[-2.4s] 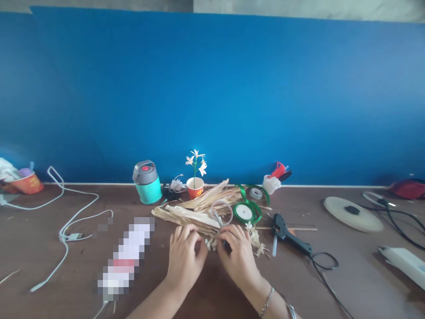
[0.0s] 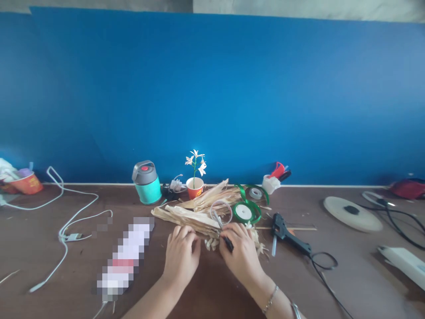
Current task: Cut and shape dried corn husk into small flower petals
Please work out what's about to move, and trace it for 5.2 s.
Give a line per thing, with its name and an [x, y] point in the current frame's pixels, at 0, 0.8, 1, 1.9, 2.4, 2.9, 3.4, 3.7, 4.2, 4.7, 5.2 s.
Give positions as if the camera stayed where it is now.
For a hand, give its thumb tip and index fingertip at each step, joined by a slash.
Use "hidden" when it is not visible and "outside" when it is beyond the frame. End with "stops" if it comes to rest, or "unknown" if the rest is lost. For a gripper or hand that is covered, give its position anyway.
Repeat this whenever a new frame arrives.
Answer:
left hand: [195, 239]/[199, 244] [206, 247]/[213, 244] [205, 243]/[209, 246] [203, 240]/[208, 237] [204, 239]/[206, 245] [207, 243]/[210, 247] [205, 245]/[209, 250] [200, 243]/[203, 248] [204, 244]/[209, 246] [202, 243]/[203, 249] [199, 245]/[200, 254]
right hand: [224, 239]/[220, 243] [219, 246]/[215, 249] [217, 245]/[214, 250] [216, 243]/[211, 247] [217, 243]/[213, 244] [217, 242]/[214, 247] [217, 244]/[216, 252] [221, 243]/[220, 252] [215, 242]/[212, 246] [222, 242]/[220, 250] [220, 245]/[219, 248]

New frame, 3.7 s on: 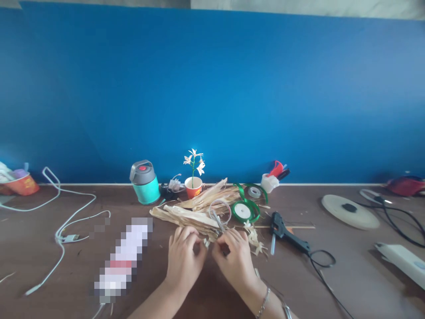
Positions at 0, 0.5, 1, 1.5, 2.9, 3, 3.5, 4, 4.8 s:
left hand: [199, 243]/[201, 248] [202, 243]/[207, 246] [201, 243]/[202, 249] [197, 245]/[199, 254] [203, 238]/[206, 242] [202, 235]/[204, 240] [202, 242]/[211, 239] [204, 243]/[209, 246] [202, 241]/[206, 239]
right hand: [220, 243]/[219, 251] [214, 242]/[211, 246] [221, 241]/[219, 249] [219, 244]/[218, 247] [222, 245]/[213, 241] [217, 247]/[209, 243] [212, 241]/[213, 251] [217, 244]/[212, 249] [217, 239]/[215, 246]

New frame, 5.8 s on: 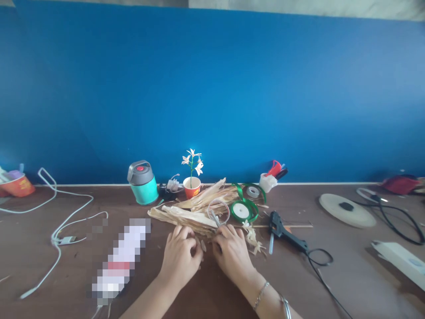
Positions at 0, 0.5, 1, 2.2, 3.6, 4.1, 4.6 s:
small corn husk petal: hidden [208, 239] [209, 244] [209, 241] [207, 243] [208, 244] [203, 246]
left hand: [195, 245]/[197, 254] [200, 245]/[207, 238] [202, 243]/[209, 244] [202, 243]/[206, 246] [200, 245]/[205, 246] [200, 246]/[205, 246] [196, 245]/[201, 244]

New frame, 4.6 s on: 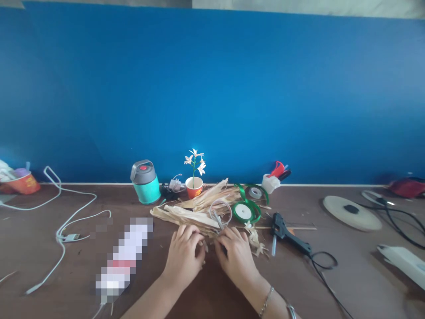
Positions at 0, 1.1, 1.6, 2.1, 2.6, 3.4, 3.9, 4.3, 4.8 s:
left hand: [199, 245]/[204, 244] [203, 239]/[206, 243] [204, 236]/[207, 243] [205, 243]/[211, 243] [204, 244]/[210, 245] [205, 243]/[207, 247] [203, 241]/[207, 236] [203, 242]/[206, 245] [200, 240]/[202, 249]
right hand: [219, 241]/[217, 250] [219, 246]/[210, 243] [211, 243]/[211, 250] [216, 241]/[215, 249] [217, 243]/[214, 249] [216, 242]/[216, 252] [219, 239]/[217, 246] [216, 242]/[215, 249] [221, 237]/[220, 246]

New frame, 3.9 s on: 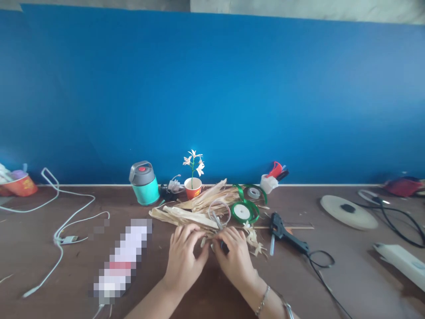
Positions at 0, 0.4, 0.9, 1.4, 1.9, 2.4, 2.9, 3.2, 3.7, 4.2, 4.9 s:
small corn husk petal: [211, 244] [209, 244] [203, 241] [202, 241] [203, 242] [203, 242] [203, 242] [203, 242] [203, 242] [203, 242] hidden
left hand: [202, 241]/[205, 237] [202, 242]/[205, 246] [199, 241]/[201, 250] [196, 237]/[196, 242] [186, 225]/[183, 240] [184, 226]/[188, 217] [184, 228]/[187, 223] [190, 219]/[191, 215] [201, 206]/[196, 211] [211, 215]/[197, 220] [203, 210]/[196, 216]
right hand: [217, 239]/[215, 246] [215, 242]/[214, 250] [219, 237]/[218, 246] [214, 247]/[215, 259] [225, 230]/[233, 248] [220, 234]/[215, 234] [199, 205]/[196, 206] [198, 208]/[199, 214] [207, 199]/[202, 202] [203, 213]/[203, 210] [210, 208]/[209, 215]

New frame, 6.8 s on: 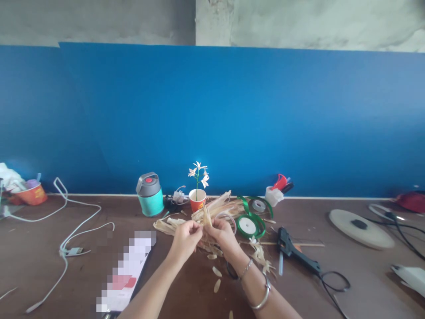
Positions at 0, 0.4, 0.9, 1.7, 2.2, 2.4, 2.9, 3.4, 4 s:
tapered piece of dried corn husk: [207, 219] [206, 219] [221, 214] hidden hidden hidden hidden hidden hidden
thin corn husk strip: hidden hidden [184, 213] [202, 220] [202, 221] [202, 223] [201, 225] [205, 230] [205, 227]
left hand: [205, 227]/[203, 234] [202, 229]/[201, 235] [184, 216]/[185, 219] [202, 224]/[202, 229] [201, 227]/[201, 233] [199, 228]/[202, 235] [198, 219]/[199, 227] [206, 228]/[204, 232] [210, 224]/[213, 233]
right hand: [203, 225]/[206, 231] [203, 226]/[205, 232] [219, 219]/[220, 225] [204, 221]/[202, 224] [206, 224]/[204, 230] [206, 226]/[204, 232] [220, 218]/[218, 223] [205, 221]/[204, 229] [206, 222]/[203, 228]

